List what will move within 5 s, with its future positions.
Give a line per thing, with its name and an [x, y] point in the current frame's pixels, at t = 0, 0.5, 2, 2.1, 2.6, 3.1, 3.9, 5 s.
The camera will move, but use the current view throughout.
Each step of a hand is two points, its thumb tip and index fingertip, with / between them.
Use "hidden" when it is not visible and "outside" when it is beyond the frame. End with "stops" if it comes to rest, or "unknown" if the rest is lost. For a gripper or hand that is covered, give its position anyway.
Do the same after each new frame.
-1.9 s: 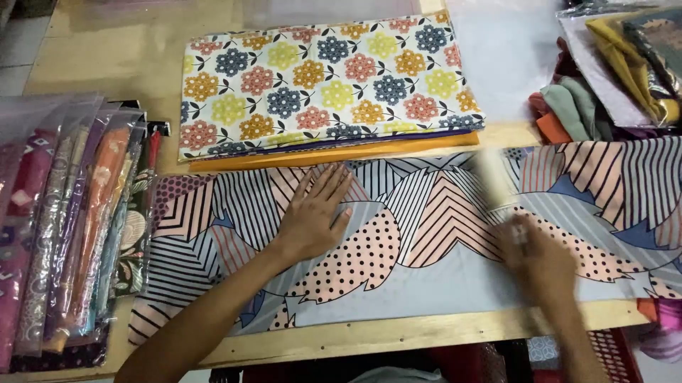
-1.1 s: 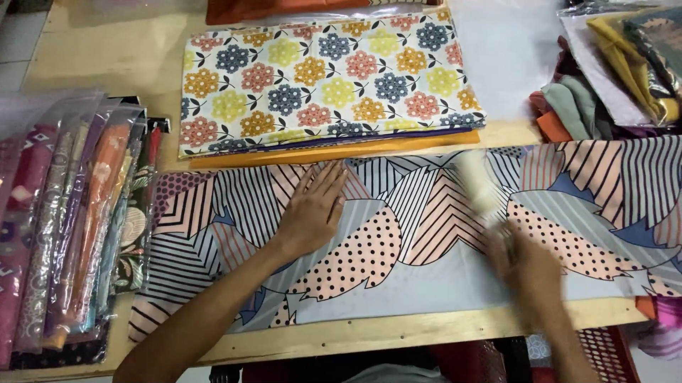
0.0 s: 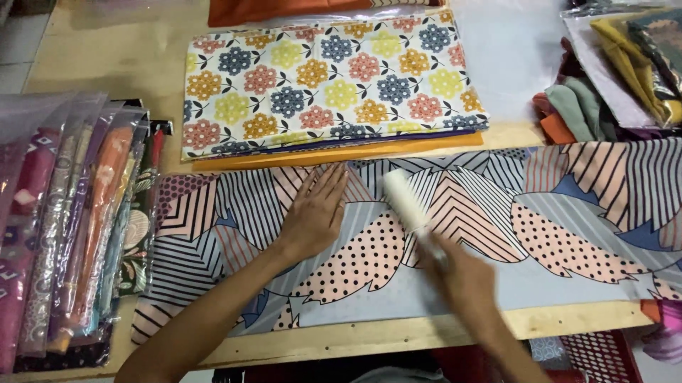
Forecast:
white lint roller: [408, 209] [410, 212] [528, 188] [455, 208] [382, 234] [525, 199] [552, 212] [418, 291]
left hand: [345, 204]/[349, 171] [345, 202]/[348, 171] [345, 197]/[348, 168] [355, 210]/[357, 171] [369, 234]/[365, 193] [356, 213]/[364, 187] [333, 202]/[350, 190] [393, 245]/[397, 213]
right hand: [423, 255]/[430, 233] [424, 271]/[433, 243] [521, 231]/[529, 229] [459, 264]/[471, 245] [390, 277]/[393, 269] [514, 240]/[527, 239] [540, 251]/[550, 251] [440, 343]/[442, 318]

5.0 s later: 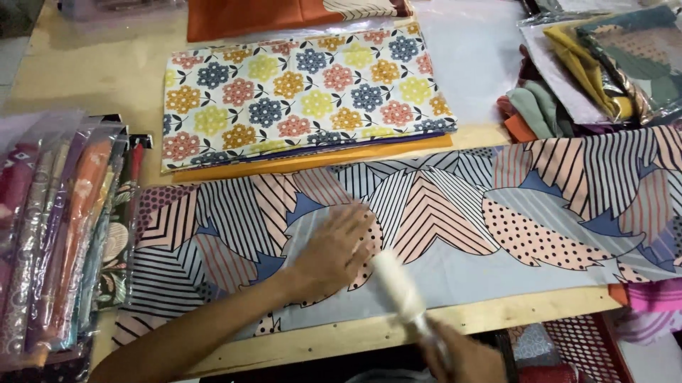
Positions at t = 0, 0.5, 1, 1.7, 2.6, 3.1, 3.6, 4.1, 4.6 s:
white lint roller: [402, 292] [590, 246] [442, 285] [387, 256] [451, 189] [404, 201] [300, 198] [164, 222] [347, 222]
left hand: [372, 246]/[376, 216] [386, 280]/[392, 230] [380, 267]/[389, 232] [341, 218]/[342, 184] [319, 209]/[321, 178] [280, 229]/[276, 196] [206, 239]/[187, 210] [172, 315]/[154, 280] [157, 336]/[143, 300]
right hand: [425, 342]/[425, 317] [584, 284]/[601, 285] [460, 345]/[469, 311] [414, 298]/[410, 273] [454, 239]/[464, 221] [407, 246]/[416, 244] [293, 244]/[303, 239] [167, 269]/[180, 254] [351, 272]/[358, 249]

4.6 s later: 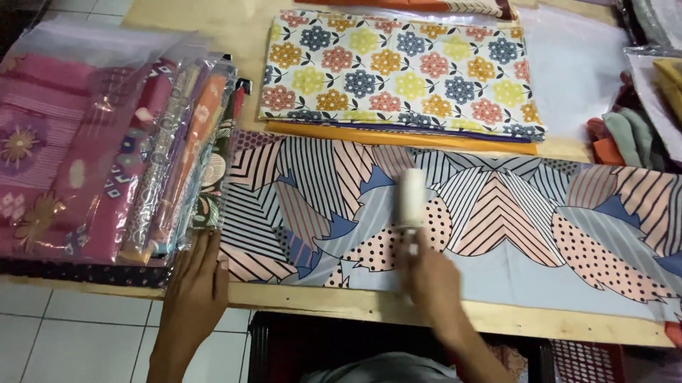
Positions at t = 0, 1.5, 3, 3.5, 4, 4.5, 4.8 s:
white lint roller: [411, 205] [248, 284] [644, 279] [589, 264] [516, 239] [589, 209] [488, 220]
left hand: [224, 265]/[216, 230] [145, 318]/[160, 303] [390, 267]/[397, 220] [473, 279]/[493, 239] [464, 295]/[483, 264] [462, 298]/[488, 265] [440, 214]/[437, 171]
right hand: [406, 252]/[415, 234] [269, 349]/[270, 321] [630, 318]/[643, 322] [587, 296]/[589, 307] [529, 285]/[529, 269] [588, 247]/[598, 241] [500, 265]/[500, 251]

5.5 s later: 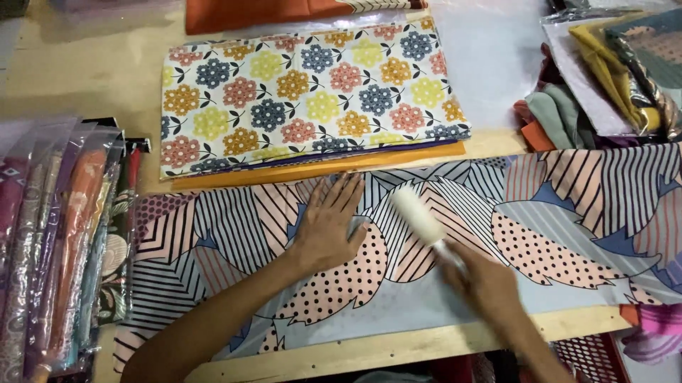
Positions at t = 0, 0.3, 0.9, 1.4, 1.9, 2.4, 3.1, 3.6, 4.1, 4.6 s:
white lint roller: [422, 220] [549, 173] [524, 197] [408, 267] [511, 231] [549, 250] [547, 264] [413, 311] [548, 253] [573, 225]
left hand: [370, 223]/[362, 180] [371, 222]/[364, 179] [367, 219]/[365, 180] [369, 229]/[378, 197] [387, 252]/[388, 206] [388, 253]/[390, 209] [399, 279]/[402, 227] [396, 272]/[397, 214] [411, 334]/[434, 290] [409, 344]/[437, 323]
right hand: [448, 261]/[452, 244] [552, 208]/[565, 201] [529, 235]/[536, 235] [429, 313]/[426, 291] [514, 277]/[520, 269] [544, 286]/[552, 294] [547, 302]/[556, 307] [438, 358]/[437, 340] [539, 295]/[551, 299] [571, 263]/[580, 263]

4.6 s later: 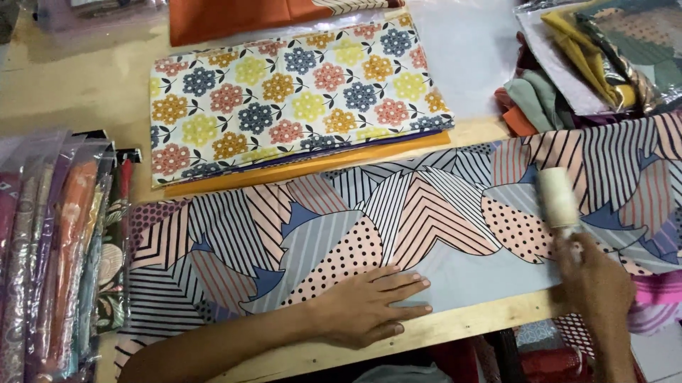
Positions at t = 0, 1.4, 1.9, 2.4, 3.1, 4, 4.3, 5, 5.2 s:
white lint roller: [558, 205] [517, 156] [452, 209] [376, 210] [377, 200] [339, 247] [455, 182] [487, 195] [547, 183]
left hand: [405, 332]/[431, 309] [402, 337]/[430, 311] [403, 338]/[431, 312] [322, 218]/[318, 186] [308, 214]/[303, 181] [306, 215]/[301, 181] [309, 219]/[305, 185] [345, 261]/[341, 210] [346, 259]/[344, 211]
right hand: [559, 242]/[569, 242] [525, 189]/[535, 187] [466, 250]/[476, 237] [391, 264]/[395, 244] [390, 260]/[398, 235] [364, 288]/[364, 266] [462, 225]/[468, 214] [494, 230]/[500, 232] [548, 222]/[562, 216]

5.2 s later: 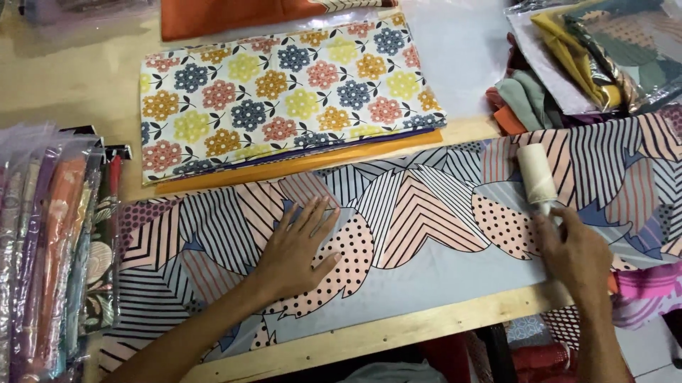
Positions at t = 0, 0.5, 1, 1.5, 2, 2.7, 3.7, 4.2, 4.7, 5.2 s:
white lint roller: [538, 181] [485, 235] [451, 272] [575, 236] [484, 273] [429, 300] [405, 293] [390, 293] [566, 271] [518, 265]
left hand: [341, 256]/[340, 208] [375, 276]/[383, 233] [387, 279]/[398, 239] [402, 316]/[410, 253] [399, 320]/[409, 253] [397, 294]/[406, 240] [337, 236]/[351, 213] [335, 232]/[350, 211] [351, 253]/[360, 223] [409, 317]/[426, 265]
right hand: [539, 219]/[552, 213] [483, 276]/[494, 281] [472, 325]/[475, 299] [575, 274]/[585, 274] [492, 318]/[507, 307] [450, 346]/[455, 326] [409, 351]/[421, 323] [399, 351]/[404, 324] [561, 309]/[576, 311] [525, 307]/[539, 302]

